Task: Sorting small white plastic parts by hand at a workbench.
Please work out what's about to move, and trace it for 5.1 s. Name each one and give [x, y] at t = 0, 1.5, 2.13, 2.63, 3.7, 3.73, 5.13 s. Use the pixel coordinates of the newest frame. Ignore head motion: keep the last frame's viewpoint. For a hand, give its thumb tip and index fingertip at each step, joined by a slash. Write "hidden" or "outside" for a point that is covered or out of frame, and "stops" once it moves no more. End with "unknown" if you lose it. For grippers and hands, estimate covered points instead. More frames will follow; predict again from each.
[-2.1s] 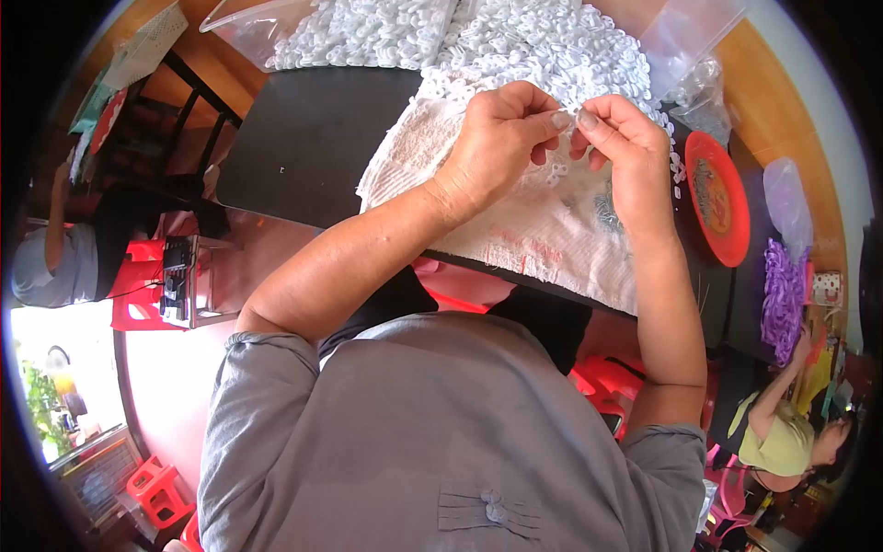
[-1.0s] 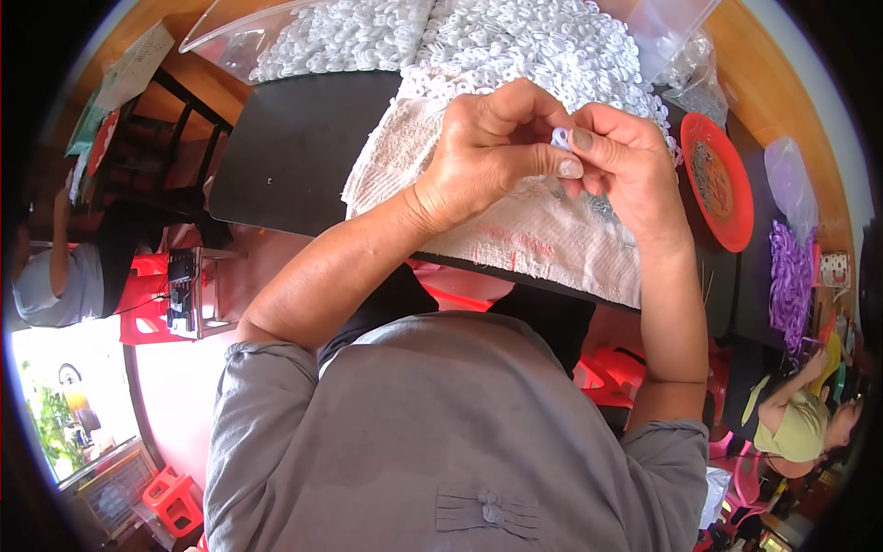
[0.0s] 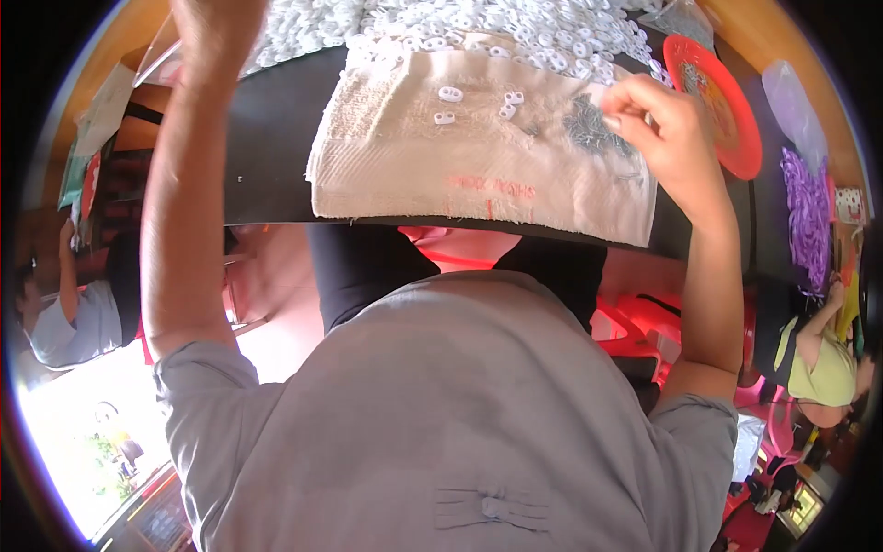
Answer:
left hand: outside [520, 96]/[513, 87] [500, 115]/[499, 105] [475, 136]/[470, 130] [496, 94]/[500, 102] [497, 94]/[502, 102] [515, 42]/[511, 47]
right hand: [615, 114]/[613, 112] [655, 160]/[652, 153] [660, 164]/[656, 157] [663, 161]/[655, 150] [534, 90]/[518, 81] [534, 90]/[518, 81] [537, 44]/[533, 40]

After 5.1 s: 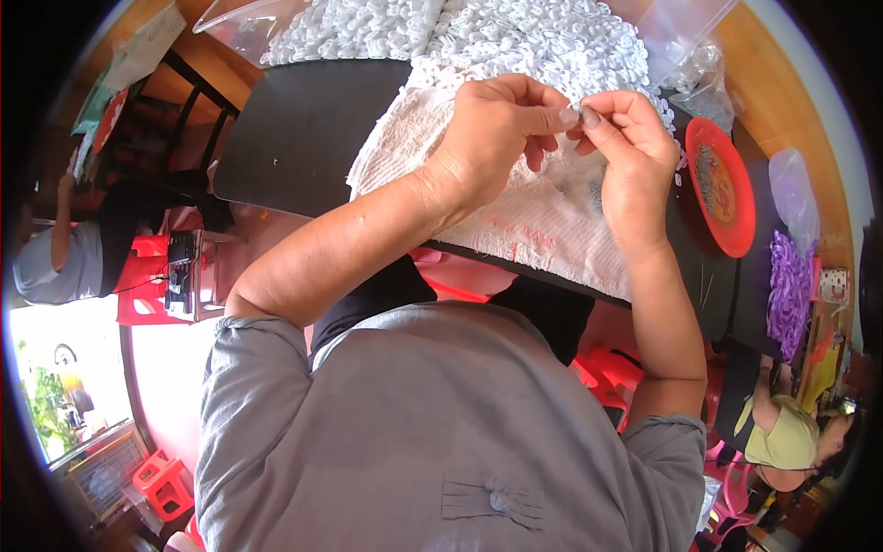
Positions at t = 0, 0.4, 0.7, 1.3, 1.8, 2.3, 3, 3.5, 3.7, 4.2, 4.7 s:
small white plastic clip: [577, 110] [567, 112] [564, 109] [564, 111] [562, 115] [560, 112] [556, 125] hidden hidden hidden hidden
left hand: [568, 105]/[562, 108] [557, 102]/[557, 112] [555, 112]/[558, 120] [551, 111]/[551, 117] [556, 120]/[549, 125] [548, 119]/[544, 127] [548, 124]/[543, 134] [518, 98]/[518, 107] [504, 81]/[505, 91] [507, 85]/[506, 96] [533, 104]/[530, 112]
right hand: [587, 111]/[583, 106] [578, 115]/[576, 108] [576, 112]/[570, 107] [580, 110]/[572, 116] [574, 113]/[568, 121] [568, 111]/[561, 115] [562, 127]/[557, 132] [548, 70]/[545, 70] [532, 67]/[527, 58] [587, 130]/[568, 120] [563, 132]/[573, 126]

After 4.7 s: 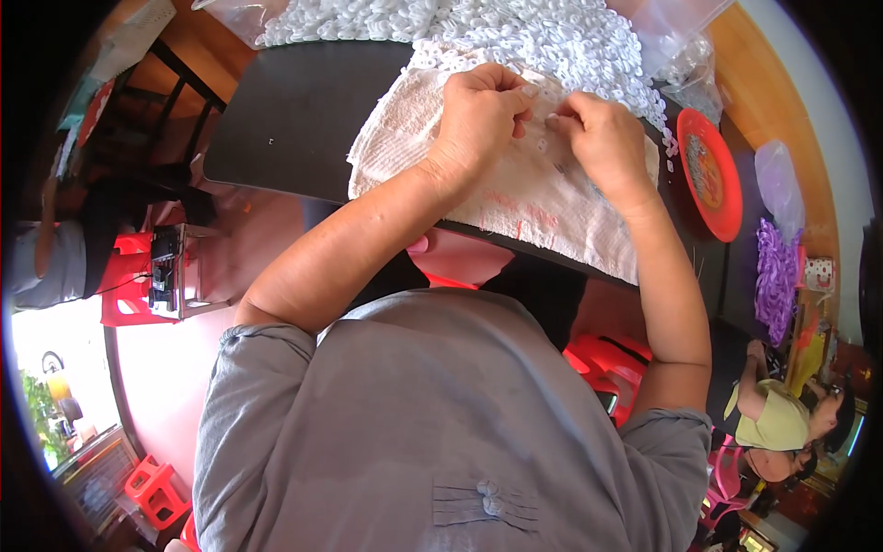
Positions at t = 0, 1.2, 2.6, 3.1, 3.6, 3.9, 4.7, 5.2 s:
small white plastic clip: hidden [569, 100] [565, 98] [575, 114] [571, 126] stops
left hand: [535, 89]/[531, 97] [545, 99]/[539, 103] [554, 103]/[546, 102] [585, 132]/[576, 108] [587, 146]/[568, 123] [591, 154]/[573, 129] [585, 154]/[580, 114] [578, 156]/[576, 121]
right hand: [560, 118]/[570, 113] [576, 95]/[569, 97] [578, 96]/[569, 98] [593, 97]/[575, 111] [586, 113]/[571, 129] [584, 121]/[571, 135] [596, 106]/[578, 116] [593, 114]/[578, 129]

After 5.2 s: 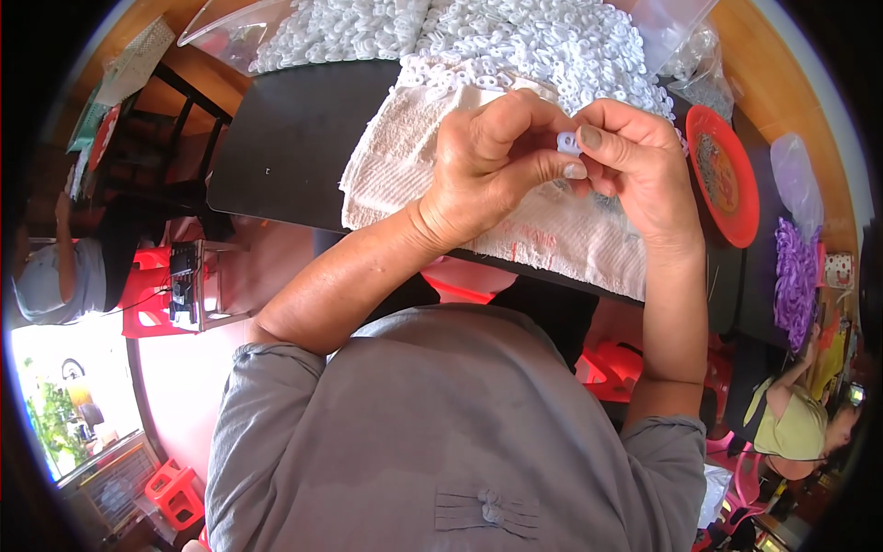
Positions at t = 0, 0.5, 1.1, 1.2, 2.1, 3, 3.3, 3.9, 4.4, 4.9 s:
small white plastic clip: [567, 142] [567, 136] [513, 61] hidden hidden hidden hidden hidden hidden hidden
left hand: [572, 170]/[566, 132] [574, 162]/[561, 125] [523, 71]/[511, 50] outside [554, 127]/[549, 122] [527, 150]/[529, 145] [554, 125]/[550, 121] [573, 118]/[571, 131] [570, 107]/[572, 125] [524, 122]/[518, 109]
right hand: [584, 124]/[571, 141] [583, 115]/[569, 133] [590, 111]/[583, 123] [605, 134]/[602, 139] [589, 152]/[589, 147] [600, 138]/[602, 131] [590, 147]/[590, 138] [595, 132]/[594, 122] [599, 117]/[597, 106] [597, 114]/[599, 107]

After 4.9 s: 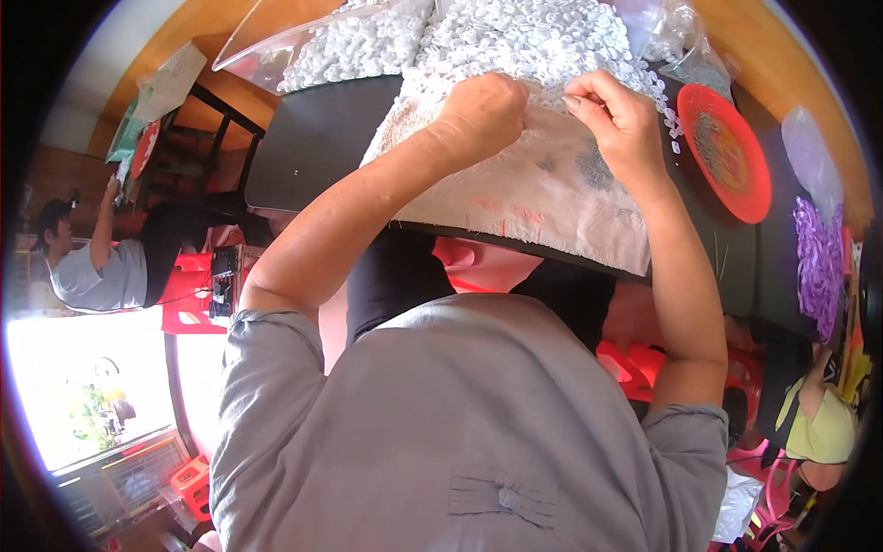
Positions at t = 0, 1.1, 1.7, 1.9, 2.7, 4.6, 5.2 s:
left hand: [517, 118]/[511, 107] [544, 93]/[545, 102] [547, 105]/[546, 111] [543, 107]/[542, 112] [510, 156]/[511, 157] [520, 92]/[518, 103] [502, 86]/[503, 99]
right hand: [574, 100]/[574, 93] [572, 99]/[576, 96] [569, 111]/[567, 103] [555, 104]/[557, 106] [473, 75]/[470, 71] [537, 92]/[533, 93] [561, 117]/[564, 110]

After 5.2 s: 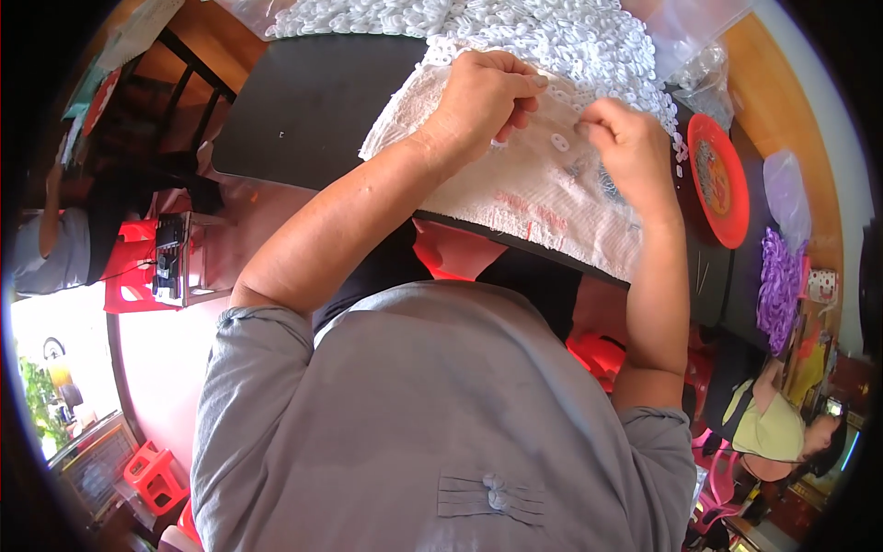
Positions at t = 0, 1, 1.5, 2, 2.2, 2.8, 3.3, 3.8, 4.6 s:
small white plastic clip: hidden [585, 106] [586, 103] [580, 97] [582, 102] [581, 115] [579, 124] [574, 127] [573, 131]
left hand: [543, 79]/[538, 92] [556, 94]/[551, 107] [563, 99]/[558, 108] [572, 102]/[563, 107] [578, 116]/[568, 107] [588, 138]/[586, 110] [591, 146]/[581, 120] [589, 153]/[577, 124] [586, 163]/[575, 125]
right hand: [589, 123]/[592, 117] [583, 111]/[580, 112] [594, 99]/[583, 105] [589, 98]/[577, 105] [601, 97]/[587, 105] [598, 107]/[577, 117] [595, 110]/[577, 125] [593, 116]/[578, 134] [587, 118]/[565, 121]

